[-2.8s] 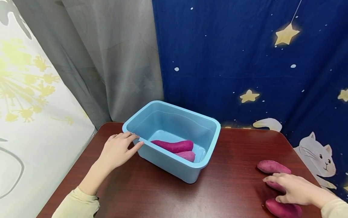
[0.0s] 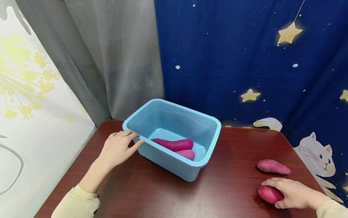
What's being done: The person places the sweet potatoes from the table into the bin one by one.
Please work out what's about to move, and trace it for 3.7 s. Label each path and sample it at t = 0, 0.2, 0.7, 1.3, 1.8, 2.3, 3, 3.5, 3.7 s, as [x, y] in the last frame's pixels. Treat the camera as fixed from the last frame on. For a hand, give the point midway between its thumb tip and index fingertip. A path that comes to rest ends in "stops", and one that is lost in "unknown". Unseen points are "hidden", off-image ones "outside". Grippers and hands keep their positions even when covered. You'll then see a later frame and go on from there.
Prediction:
plump reddish-purple sweet potato: [275, 196] [273, 191] [267, 178] [263, 163] [261, 152] [256, 142] [247, 128] [236, 120] [230, 118]
right hand: [267, 196] [264, 191] [258, 178] [254, 164] [251, 154] [249, 142] [240, 128] [229, 121] [222, 119]

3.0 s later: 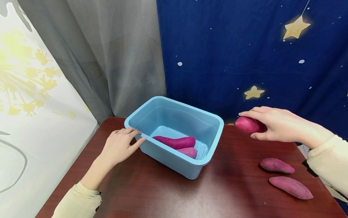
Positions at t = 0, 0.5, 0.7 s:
plump reddish-purple sweet potato: [251, 126] [239, 119] [233, 116]
right hand: [244, 126] [232, 119] [225, 117]

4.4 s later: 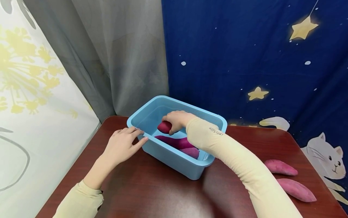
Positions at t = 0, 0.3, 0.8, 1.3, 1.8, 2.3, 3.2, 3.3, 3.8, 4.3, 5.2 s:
plump reddish-purple sweet potato: [167, 127] [170, 133] [174, 140] [178, 144] stops
right hand: [162, 129] [166, 135] [170, 141] [168, 135] [166, 127] [166, 126] [192, 121] [195, 121] [209, 123] [221, 129] [247, 144]

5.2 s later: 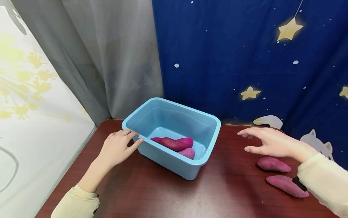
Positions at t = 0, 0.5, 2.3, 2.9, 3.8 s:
right hand: [239, 142] [251, 154] [279, 185] [279, 186] [274, 183]

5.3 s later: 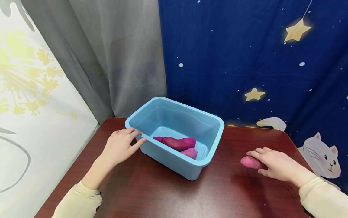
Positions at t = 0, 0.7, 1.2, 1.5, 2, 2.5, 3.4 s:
tapered pink sweet potato: [259, 164] [261, 156] [260, 146] [258, 140] [252, 129] [241, 119] [219, 108]
right hand: [251, 164] [253, 155] [253, 145] [252, 138] [246, 128] [235, 118] [213, 108]

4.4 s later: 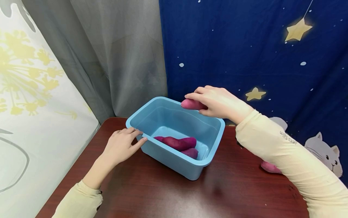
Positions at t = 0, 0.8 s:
tapered pink sweet potato: [197, 105] [178, 102]
right hand: [190, 105] [171, 103]

